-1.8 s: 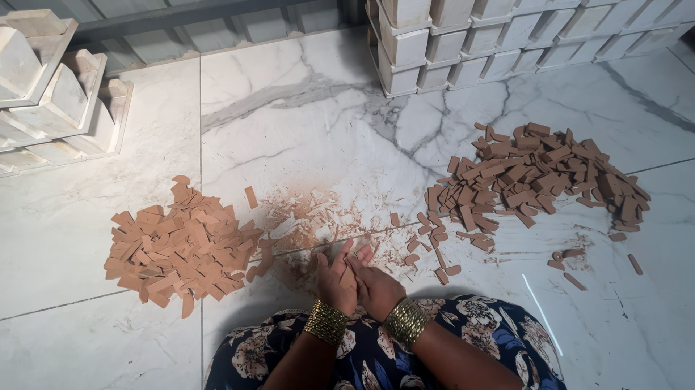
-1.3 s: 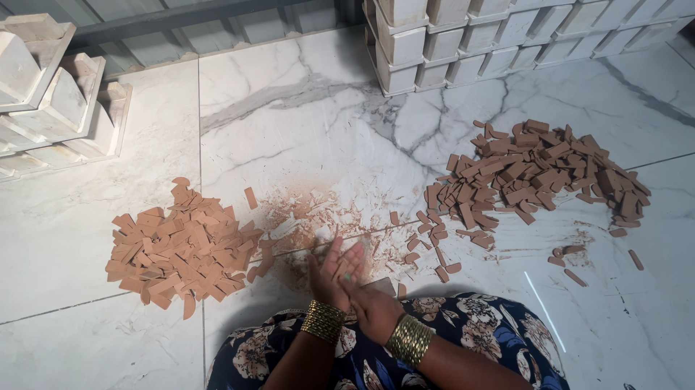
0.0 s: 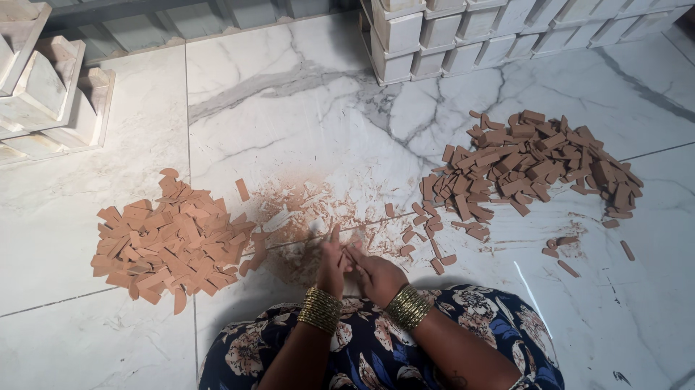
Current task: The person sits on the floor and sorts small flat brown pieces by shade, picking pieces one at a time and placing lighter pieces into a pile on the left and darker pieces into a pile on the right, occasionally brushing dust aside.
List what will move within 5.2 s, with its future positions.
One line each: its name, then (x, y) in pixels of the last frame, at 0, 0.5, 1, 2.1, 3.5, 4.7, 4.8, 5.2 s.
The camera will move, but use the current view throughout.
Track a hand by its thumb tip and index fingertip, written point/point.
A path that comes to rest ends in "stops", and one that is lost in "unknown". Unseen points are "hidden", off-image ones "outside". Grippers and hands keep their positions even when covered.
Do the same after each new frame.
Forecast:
left hand: (316, 240)/(334, 226) (330, 247)/(332, 225) (321, 244)/(326, 224) (329, 242)/(336, 230) (311, 246)/(348, 239) (316, 242)/(319, 231) (315, 242)/(319, 230) (324, 242)/(323, 226)
right hand: (359, 273)/(347, 250) (360, 282)/(348, 262) (353, 286)/(341, 266) (348, 274)/(344, 250) (353, 270)/(342, 248) (352, 280)/(339, 256) (355, 273)/(344, 249) (356, 269)/(345, 245)

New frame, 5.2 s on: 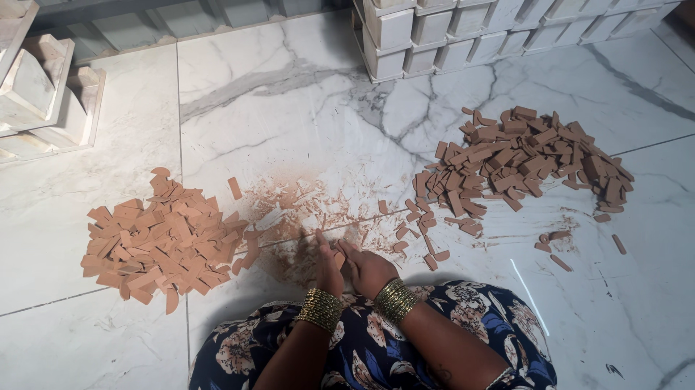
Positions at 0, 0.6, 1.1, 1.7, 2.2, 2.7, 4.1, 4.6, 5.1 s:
small flat brown clay piece: (339, 260) (335, 257) (333, 255) (337, 260) (347, 261) (344, 262) (341, 262) (349, 261) (354, 249)
small thin scraping blade: (343, 250) (331, 266) (329, 263) (341, 256) hidden hidden (344, 254) (353, 254) (360, 246)
left hand: (318, 240)/(317, 224) (298, 249)/(326, 234) (303, 246)/(326, 234) (330, 243)/(343, 233) (325, 244)/(338, 230) (332, 241)/(351, 232) (312, 244)/(341, 234) (324, 243)/(351, 235) (329, 229)/(355, 219)
right hand: (350, 267)/(340, 243) (338, 282)/(327, 258) (335, 280)/(325, 255) (342, 269)/(339, 243) (351, 258)/(355, 231) (343, 259)/(343, 232) (350, 271)/(343, 247) (354, 268)/(351, 243) (362, 265)/(359, 239)

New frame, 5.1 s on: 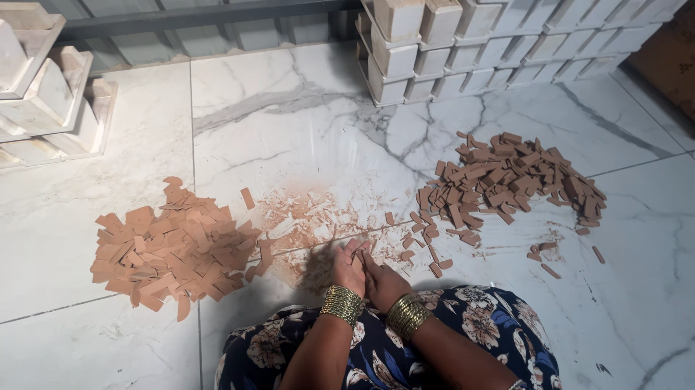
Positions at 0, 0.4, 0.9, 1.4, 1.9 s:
small flat brown clay piece: (356, 261) (353, 256) (311, 244) hidden hidden
small thin scraping blade: (363, 258) (359, 249) (327, 244) (320, 248) (428, 248)
left hand: (333, 241)/(357, 232) (329, 234)/(348, 225) (303, 235)/(312, 244) (266, 228)/(273, 220) (315, 242)/(311, 232)
right hand: (366, 277)/(362, 252) (362, 259)/(357, 235) (323, 251)/(319, 245) (315, 254)/(313, 236) (429, 272)/(437, 265)

